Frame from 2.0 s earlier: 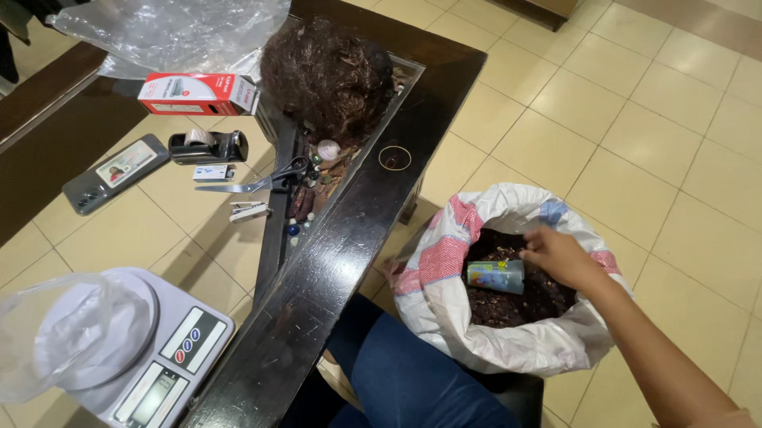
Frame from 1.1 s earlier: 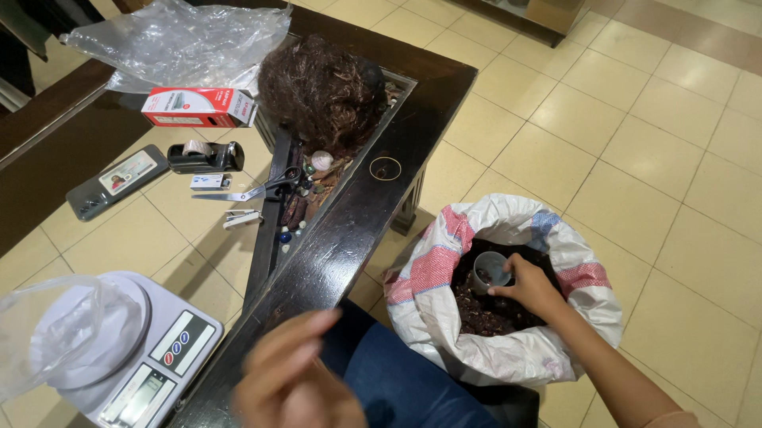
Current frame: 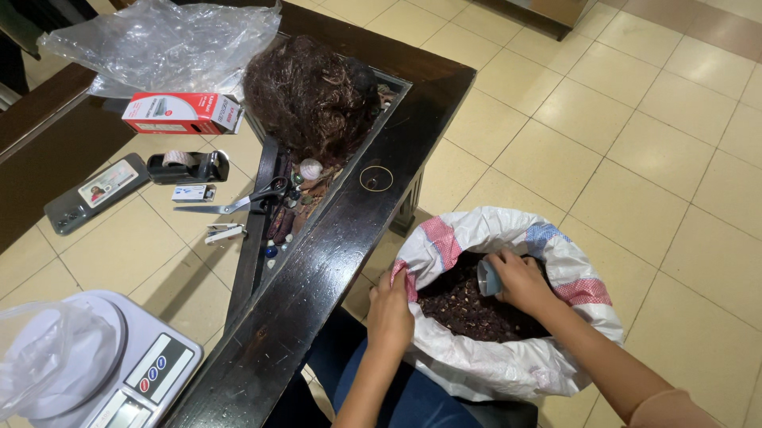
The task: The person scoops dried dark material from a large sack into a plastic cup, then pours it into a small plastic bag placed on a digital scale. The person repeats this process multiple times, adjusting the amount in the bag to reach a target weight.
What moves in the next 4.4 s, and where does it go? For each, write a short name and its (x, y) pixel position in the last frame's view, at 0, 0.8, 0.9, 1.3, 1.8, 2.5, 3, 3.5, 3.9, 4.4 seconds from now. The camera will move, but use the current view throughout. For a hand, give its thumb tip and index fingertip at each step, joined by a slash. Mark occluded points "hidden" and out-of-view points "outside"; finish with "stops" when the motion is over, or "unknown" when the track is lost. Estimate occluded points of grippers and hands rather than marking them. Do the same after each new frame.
plastic cup with green print: (491, 277) (485, 279) (485, 280) (488, 273) (485, 277) (459, 315) (451, 321) (445, 322) (452, 311) (465, 298)
left hand: (393, 310)/(404, 269) (386, 314)/(399, 272) (387, 314)/(399, 273) (384, 319)/(399, 274) (385, 320)/(404, 277) (387, 317)/(405, 279) (379, 337)/(403, 295) (380, 336)/(405, 290) (382, 330)/(401, 281) (388, 323)/(398, 276)
right hand: (499, 298)/(487, 258) (480, 292)/(465, 276) (480, 294)/(463, 275) (475, 288)/(465, 282) (474, 291)/(459, 284) (464, 318)/(439, 302) (461, 331)/(441, 305) (456, 337)/(440, 312) (452, 336)/(440, 298) (470, 324)/(461, 279)

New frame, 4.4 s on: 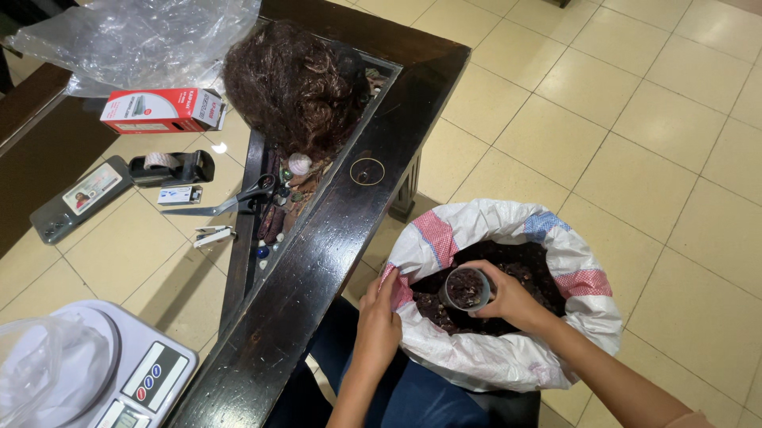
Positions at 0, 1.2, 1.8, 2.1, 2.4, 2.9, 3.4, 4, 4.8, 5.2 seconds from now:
plastic cup with green print: (466, 290) (478, 281) (372, 273) (282, 289) (194, 302) (35, 336) (8, 335) outside (8, 328) (7, 335)
small clear plastic bag: (48, 366) (48, 366) (48, 366) (48, 366) (48, 366) (48, 366) (32, 371) (46, 365) (36, 366) (32, 374)
left hand: (387, 318)/(395, 271) (390, 297)/(387, 263) (221, 353)/(226, 302) outside/(82, 396) outside outside outside outside outside outside
right hand: (470, 316)/(461, 270) (475, 310)/(473, 254) (373, 321)/(364, 241) (292, 341)/(267, 254) (207, 349)/(176, 266) (64, 371)/outside (31, 374)/outside outside (49, 347)/outside (55, 346)/outside

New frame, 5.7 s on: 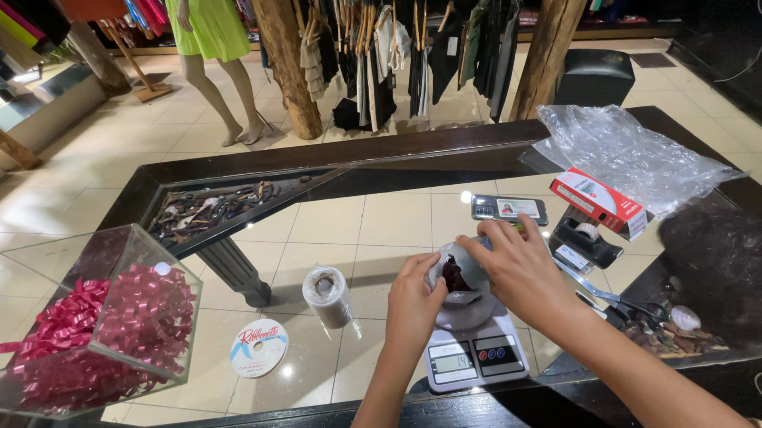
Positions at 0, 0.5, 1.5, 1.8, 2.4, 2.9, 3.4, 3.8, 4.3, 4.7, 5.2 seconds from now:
plastic cup with green print: (473, 259) (474, 251) (549, 274) stops
small clear plastic bag: (458, 285) (459, 286) (460, 279) (460, 279) (460, 279) (460, 279) (460, 279) (460, 279) (460, 307) (460, 300) (460, 307)
left hand: (442, 282)/(439, 256) (442, 282)/(437, 256) (407, 312)/(399, 284) (402, 333)/(392, 308) (393, 325)/(404, 315) (384, 335)/(399, 322) (382, 360)/(400, 342) (395, 352)/(392, 326) (442, 309)/(443, 303) (420, 308)/(432, 288) (427, 306)/(437, 286)
right hand: (499, 278)/(467, 243) (499, 263)/(458, 245) (539, 292)/(565, 258) (536, 309)/(561, 279) (529, 330)/(515, 312) (527, 349)/(509, 327) (529, 377)/(512, 353) (541, 347)/(534, 318) (473, 306)/(476, 304) (498, 306)/(486, 282) (494, 305)/(490, 284)

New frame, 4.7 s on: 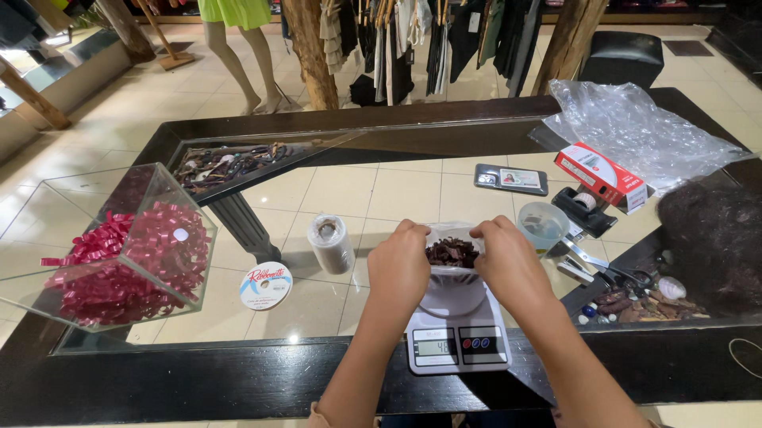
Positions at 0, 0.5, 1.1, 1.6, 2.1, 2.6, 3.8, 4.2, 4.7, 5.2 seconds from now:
plastic cup with green print: (542, 227) (542, 227) (539, 233) (550, 243) (616, 317) outside outside outside outside outside
left hand: (412, 252)/(425, 236) (419, 250)/(430, 234) (400, 247)/(409, 227) (381, 263)/(397, 246) (447, 313)/(472, 304) (639, 409)/(663, 412) outside outside outside outside
right hand: (485, 256)/(477, 235) (481, 254)/(479, 235) (515, 257)/(574, 216) (533, 262)/(570, 230) (589, 340)/(643, 306) outside outside outside outside outside

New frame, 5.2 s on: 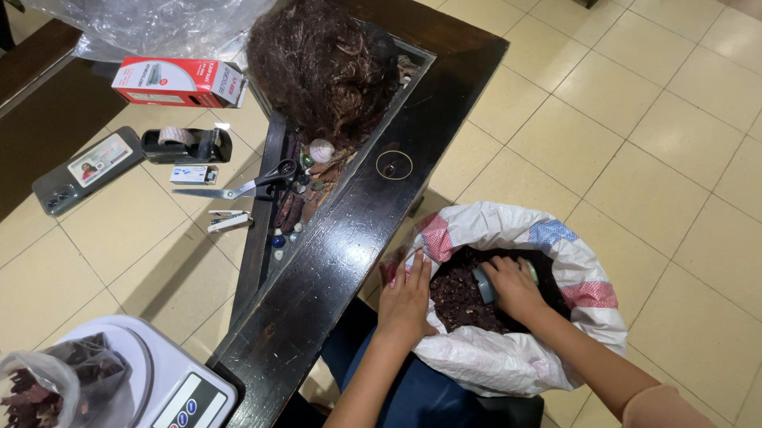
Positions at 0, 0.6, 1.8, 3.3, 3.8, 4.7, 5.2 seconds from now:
plastic cup with green print: (498, 279) (490, 276) (475, 292) (463, 300) (482, 288) (483, 300) (479, 287)
left hand: (433, 337)/(426, 262) (432, 337)/(425, 261) (432, 337)/(425, 263) (430, 340)/(424, 264) (434, 341)/(425, 265) (461, 315)/(481, 273) (453, 297)/(465, 258)
right hand: (503, 294)/(480, 269) (495, 288)/(479, 259) (478, 311)/(455, 280) (474, 323)/(446, 284) (480, 318)/(472, 269) (475, 322)/(475, 261) (476, 317)/(479, 252)

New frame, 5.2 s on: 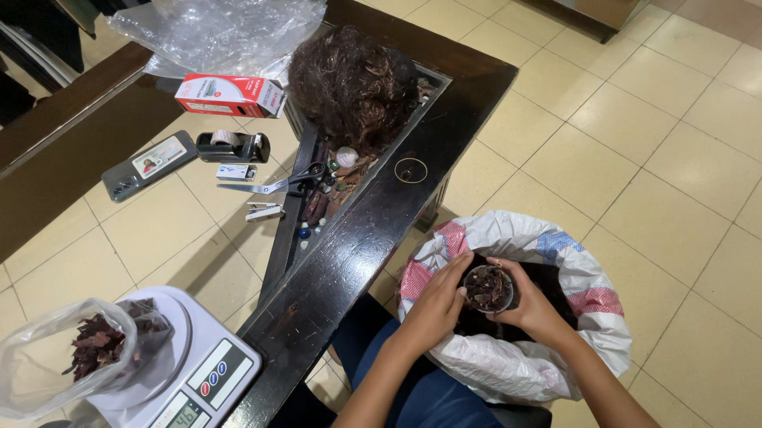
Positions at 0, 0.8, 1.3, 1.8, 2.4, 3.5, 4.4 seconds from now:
plastic cup with green print: (488, 289) (486, 279) (421, 269) (270, 281) (117, 292) (82, 321) (83, 318)
left hand: (462, 291)/(474, 256) (411, 291)/(418, 259) (319, 329)/(324, 310) (99, 411)/(100, 395) outside (22, 401)/outside (14, 408)/outside
right hand: (484, 317)/(489, 257) (478, 313)/(491, 253) (416, 314)/(422, 243) (281, 329)/(273, 251) (145, 328)/(102, 256) (114, 343)/(36, 300) (133, 315)/(44, 320)

